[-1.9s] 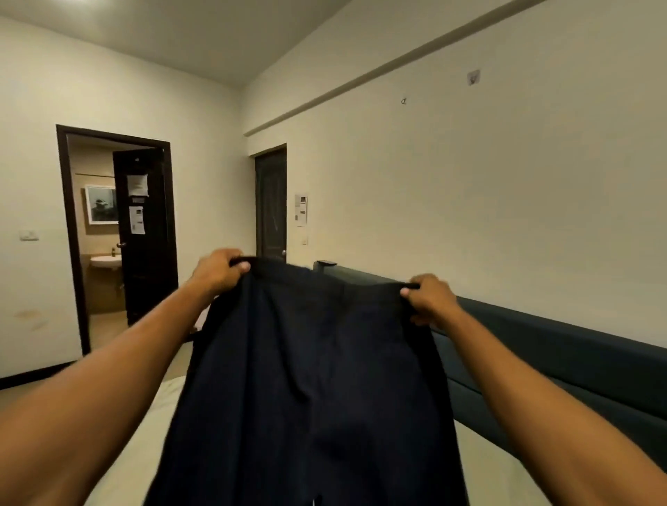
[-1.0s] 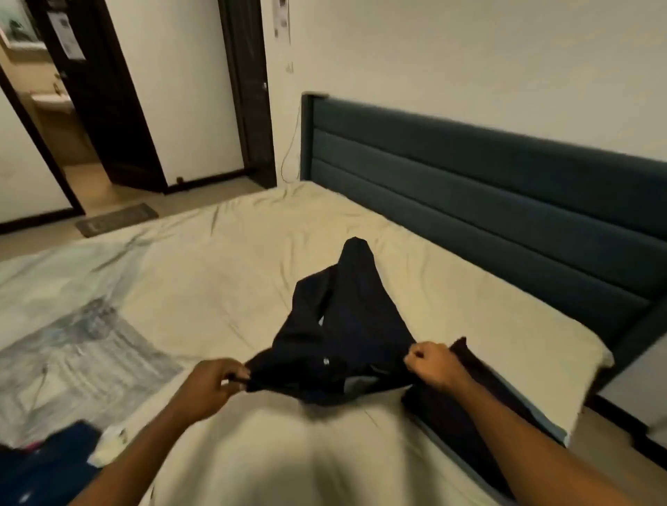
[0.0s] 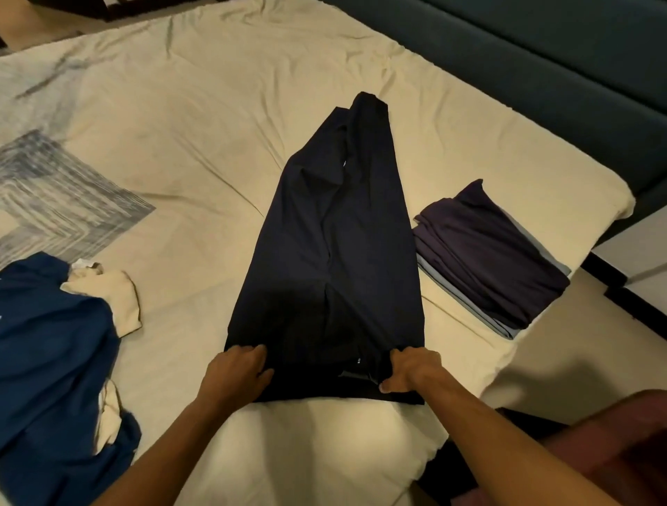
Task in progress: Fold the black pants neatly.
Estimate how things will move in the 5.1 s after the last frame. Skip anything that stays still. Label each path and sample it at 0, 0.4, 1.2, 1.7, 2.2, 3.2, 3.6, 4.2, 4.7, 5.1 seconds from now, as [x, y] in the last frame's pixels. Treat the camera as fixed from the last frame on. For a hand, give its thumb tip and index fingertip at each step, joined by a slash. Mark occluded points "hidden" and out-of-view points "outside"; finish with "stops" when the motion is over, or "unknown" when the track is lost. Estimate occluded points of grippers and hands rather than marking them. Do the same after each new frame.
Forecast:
black pants: [333, 276] [331, 272] [329, 286] [323, 275] [339, 277] [358, 234] [354, 243] [345, 246] [341, 259] [335, 265]
left hand: [273, 364]/[259, 364] [289, 348]/[291, 332] [286, 281]/[282, 278] [252, 258]/[255, 270] [296, 313]/[291, 319] [308, 189]/[305, 193] [283, 139]/[283, 144] [247, 122]/[249, 108] [233, 73]/[250, 46] [211, 41]/[221, 0]
right hand: [380, 387]/[395, 357] [375, 370]/[378, 354] [332, 274]/[339, 274] [346, 221]/[349, 231] [358, 250]/[368, 252] [325, 240]/[335, 239] [318, 269]/[327, 264] [353, 215]/[352, 231] [303, 297]/[346, 294] [330, 323]/[333, 316]

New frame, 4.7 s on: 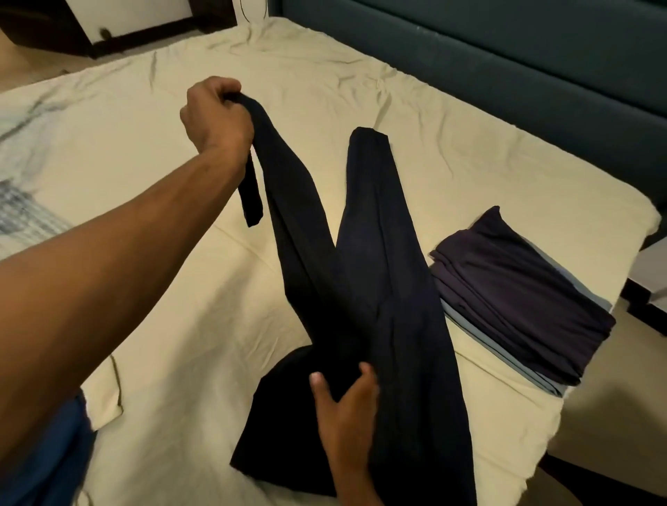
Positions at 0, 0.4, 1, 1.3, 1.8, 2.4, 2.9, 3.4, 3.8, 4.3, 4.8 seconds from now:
black pants: [360, 329] [354, 340] [447, 278] [455, 253] [494, 224] [391, 344] [374, 341] [372, 339] [369, 327] [356, 315] [354, 308]
left hand: [217, 118]/[236, 86] [187, 86]/[197, 36] [176, 68]/[185, 56] [196, 84]/[207, 82] [250, 36]/[256, 30] [230, 214]/[213, 208] [206, 247]/[173, 254] [228, 295]/[220, 304] [194, 253]/[196, 264] [245, 265]/[264, 256] [278, 262]/[278, 257]
right hand: [314, 374]/[364, 361] [349, 401]/[351, 389] [582, 245]/[560, 262] [609, 237]/[612, 254] [666, 169]/outside outside/[417, 483] outside/[392, 492] [352, 449]/[354, 427] [257, 322]/[260, 299] [245, 326]/[258, 303] [240, 326]/[253, 303]

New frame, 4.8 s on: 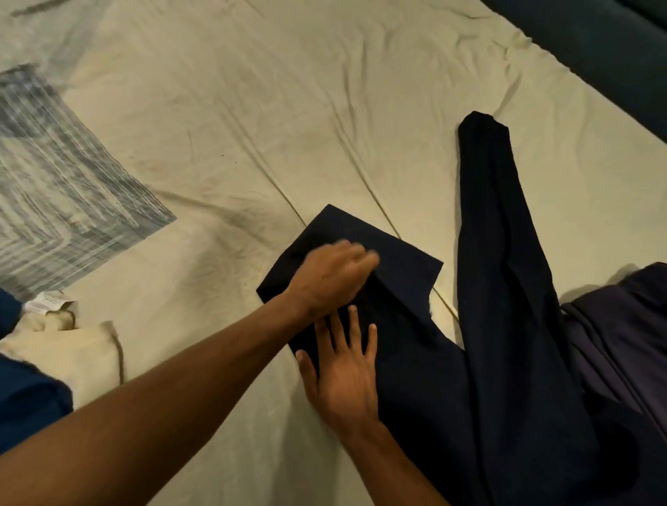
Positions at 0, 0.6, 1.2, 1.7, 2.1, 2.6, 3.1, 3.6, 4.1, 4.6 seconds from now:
black pants: [474, 376] [428, 351] [416, 335] [406, 322] [433, 367] [455, 381] [450, 390] [447, 383] [454, 381] [470, 399]
left hand: [367, 271]/[369, 264] [211, 181]/[201, 191] [180, 167]/[172, 159] [248, 190]/[250, 168] [266, 215]/[271, 193] [324, 286]/[318, 254] [396, 352]/[388, 300] [404, 358]/[385, 300] [414, 362]/[396, 304] [431, 432]/[426, 366]
right hand: [299, 347]/[316, 313] [263, 260]/[276, 226] [234, 249]/[244, 213] [232, 248]/[242, 212] [245, 261]/[259, 224] [384, 391]/[409, 352] [438, 318]/[437, 308] [442, 311]/[443, 313] [455, 317]/[460, 321] [412, 488]/[426, 442]

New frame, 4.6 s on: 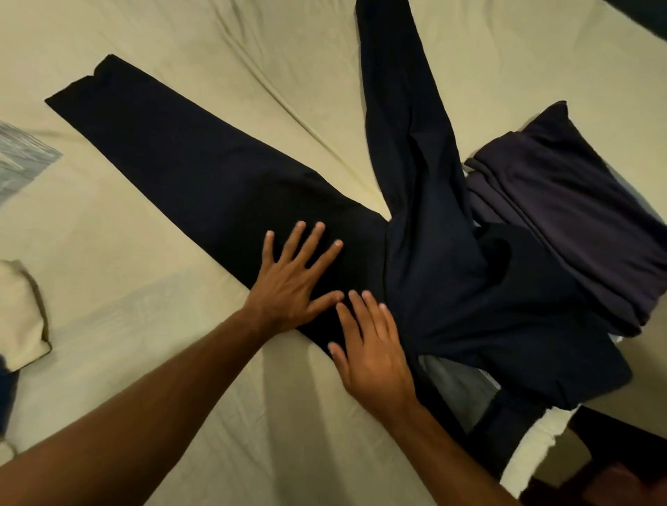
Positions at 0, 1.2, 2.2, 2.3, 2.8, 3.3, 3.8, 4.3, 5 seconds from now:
black pants: [375, 256] [396, 258] [390, 257] [370, 263] [364, 260] [352, 277] [348, 274] [338, 255] [313, 219]
left hand: [342, 290]/[336, 239] [399, 265]/[399, 234] [332, 193]/[336, 197] [305, 229]/[311, 233] [329, 192]/[320, 206] [275, 256]/[272, 269] [271, 247]/[259, 249] [265, 205]/[255, 222] [321, 130]/[300, 115]
right hand: [333, 339]/[344, 303] [526, 307]/[547, 283] [502, 399]/[516, 419] [462, 414]/[476, 430] [484, 401]/[494, 384] outside/[427, 455] [403, 442]/[409, 418] [338, 272]/[326, 278] [297, 179]/[293, 175]

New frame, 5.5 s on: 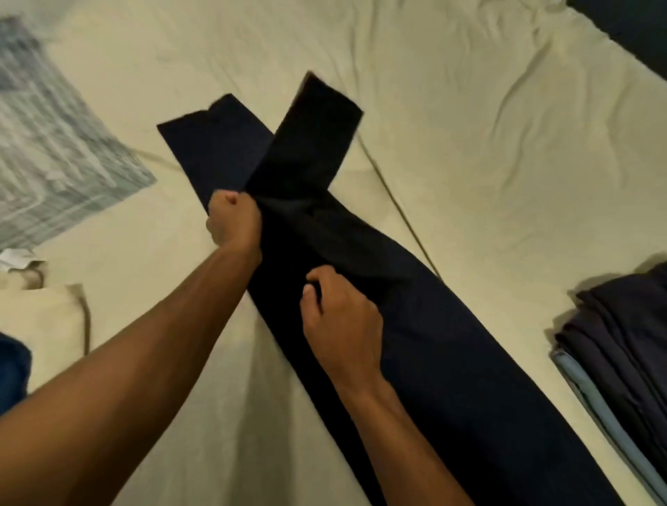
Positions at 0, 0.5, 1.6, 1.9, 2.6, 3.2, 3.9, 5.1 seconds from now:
black pants: [370, 303] [350, 302] [323, 276] [315, 272] [320, 261] [321, 275] [397, 366] [424, 417]
left hand: [237, 194]/[245, 198] [239, 139]/[237, 149] [171, 136]/[169, 129] [187, 109]/[171, 104] [211, 97]/[204, 96] [214, 155]/[205, 128] [360, 309]/[347, 252] outside
right hand: [308, 282]/[309, 277] [281, 309]/[296, 304] [353, 192]/[345, 203] [334, 192]/[337, 210] [332, 188]/[343, 198] [333, 191]/[346, 197] [416, 363]/[446, 323] outside

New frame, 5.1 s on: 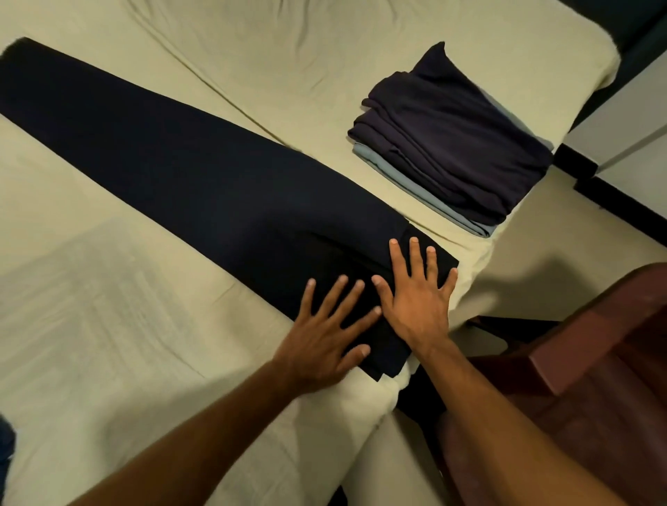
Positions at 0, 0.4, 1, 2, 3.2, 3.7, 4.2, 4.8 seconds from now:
black pants: [240, 198] [231, 197] [237, 199] [244, 200] [177, 128] [161, 147] [169, 153] [162, 152]
left hand: [366, 345]/[374, 303] [354, 377]/[369, 322] [355, 352]/[371, 322] [352, 308]/[353, 257] unknown
right hand: [378, 274]/[397, 241] [389, 269]/[403, 238] [397, 246]/[419, 241] [418, 264]/[424, 259] [232, 77]/[232, 69] [186, 110]/[182, 113] [264, 121]/[279, 127] [269, 105]/[278, 126]

